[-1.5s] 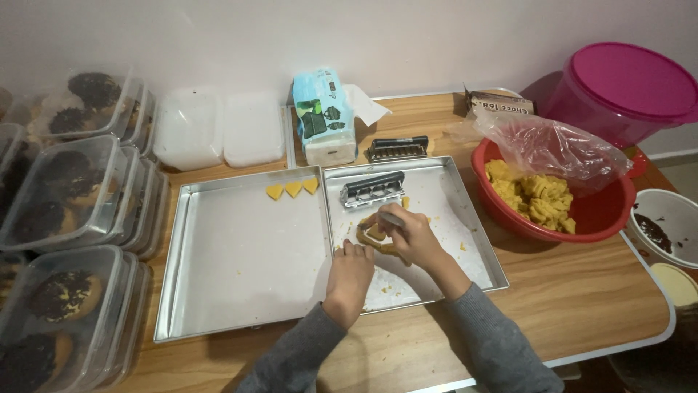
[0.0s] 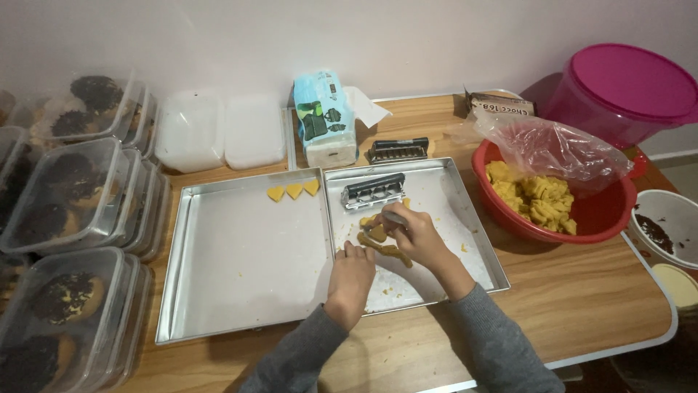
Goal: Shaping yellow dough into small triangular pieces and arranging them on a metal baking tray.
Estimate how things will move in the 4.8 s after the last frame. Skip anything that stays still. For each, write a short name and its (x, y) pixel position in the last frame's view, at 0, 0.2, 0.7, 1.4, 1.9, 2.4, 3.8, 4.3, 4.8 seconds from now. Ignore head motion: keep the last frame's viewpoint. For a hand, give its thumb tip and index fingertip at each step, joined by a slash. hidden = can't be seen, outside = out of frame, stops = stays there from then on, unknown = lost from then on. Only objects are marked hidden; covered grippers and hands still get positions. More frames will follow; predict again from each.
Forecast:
metal spoon: (388, 218) (390, 217) (395, 213) (400, 210) (401, 210) (406, 204) stops
right hand: (391, 223)/(375, 214) (388, 221)/(374, 210) (394, 216)/(382, 209) (396, 210)/(385, 208) (397, 212)/(388, 207) (408, 204)/(400, 208) stops

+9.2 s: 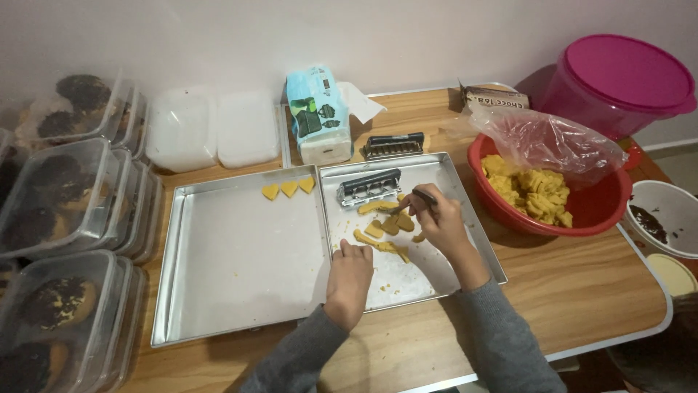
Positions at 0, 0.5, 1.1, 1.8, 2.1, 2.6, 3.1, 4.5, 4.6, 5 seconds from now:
metal spoon: (410, 200) (413, 199) (415, 200) (416, 201) (415, 201) (415, 201) (419, 197) (451, 208) (440, 221) (458, 224)
right hand: (413, 196)/(406, 199) (419, 197)/(409, 198) (420, 192)/(411, 197) (422, 198)/(412, 200) (418, 197)/(408, 199) (418, 198)/(408, 199) (425, 196)/(414, 193) (470, 214)/(442, 194) (445, 226)/(432, 213) (467, 236)/(462, 225)

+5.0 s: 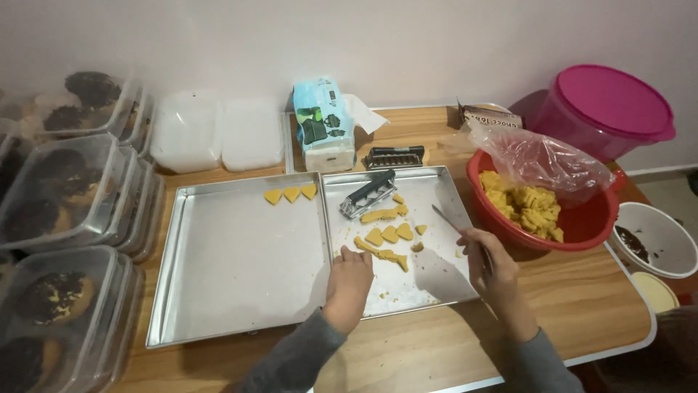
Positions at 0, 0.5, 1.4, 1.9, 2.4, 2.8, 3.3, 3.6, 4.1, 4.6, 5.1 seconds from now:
metal spoon: (461, 233) (425, 250) (391, 247) (393, 243) (402, 250) (414, 260) (410, 252) (449, 229) (462, 227) (477, 223) (488, 221)
long thin yellow dough strip: (383, 254) (383, 254) (383, 254) (383, 254) (388, 257) (390, 259) (395, 263) (395, 263) (395, 263) (394, 259) (402, 259)
left hand: (348, 304)/(361, 255) (349, 298)/(356, 263) (358, 302)/(368, 283) (357, 295)/(364, 277) (354, 304)/(367, 278) (354, 299)/(363, 277) (350, 298)/(361, 278) (371, 277)/(357, 258) (364, 255)/(363, 248) (395, 271)/(400, 261) (389, 278)/(410, 262)
right hand: (470, 245)/(466, 233) (442, 255)/(431, 248) (406, 236)/(400, 235) (408, 245)/(394, 232) (400, 247)/(392, 249) (407, 256)/(399, 264) (411, 247)/(401, 249) (464, 218)/(459, 216) (478, 213)/(472, 213) (498, 213)/(490, 210) (508, 210)/(502, 208)

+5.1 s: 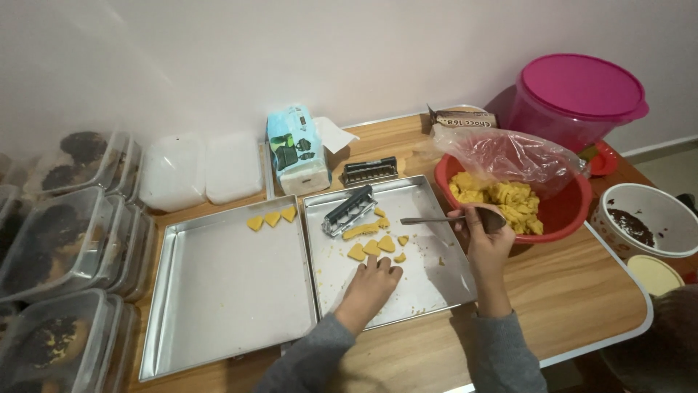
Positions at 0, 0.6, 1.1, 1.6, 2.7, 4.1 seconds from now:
metal spoon: (450, 221) (454, 217) (463, 215) (483, 211) (376, 302) (370, 301)
long thin yellow dough strip: (382, 267) (388, 255) (378, 257) (426, 242) (410, 247) (410, 247)
left hand: (373, 288)/(392, 270) (384, 269)/(392, 264) (375, 268)/(384, 265) (425, 250)/(432, 251) (344, 309)/(347, 316) (348, 310)/(346, 318)
right hand: (467, 208)/(463, 207) (470, 204)/(467, 206) (479, 201)/(473, 204) (506, 201)/(500, 205) (384, 325)/(375, 315) (372, 318)/(368, 311)

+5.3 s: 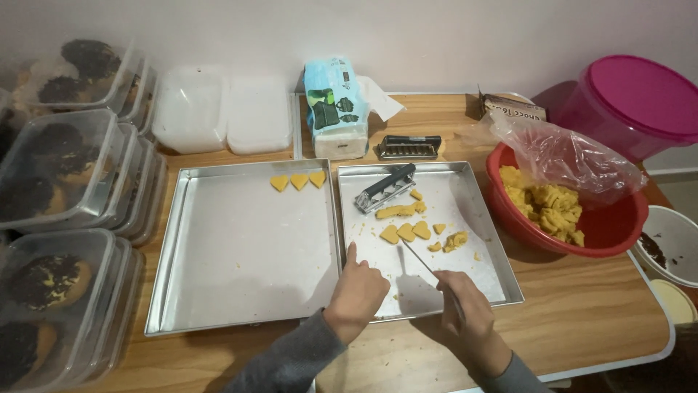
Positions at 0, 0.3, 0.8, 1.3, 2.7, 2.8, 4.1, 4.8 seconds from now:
metal spoon: (433, 274) (432, 271) (431, 265) (428, 283) (399, 285) (398, 283) (407, 287) (444, 275)
left hand: (364, 287)/(366, 307) (363, 281)/(364, 304) (360, 280)/(364, 301) (362, 282)/(365, 300) (371, 285)/(368, 298) (373, 286)/(370, 298) (355, 252)/(372, 247) (371, 232)/(395, 214)
right hand: (407, 311)/(437, 274) (404, 302)/(434, 270) (440, 273)/(433, 264) (411, 317)/(423, 292) (393, 316)/(395, 303) (384, 325)/(395, 299) (382, 331)/(406, 301) (413, 316)/(448, 282)

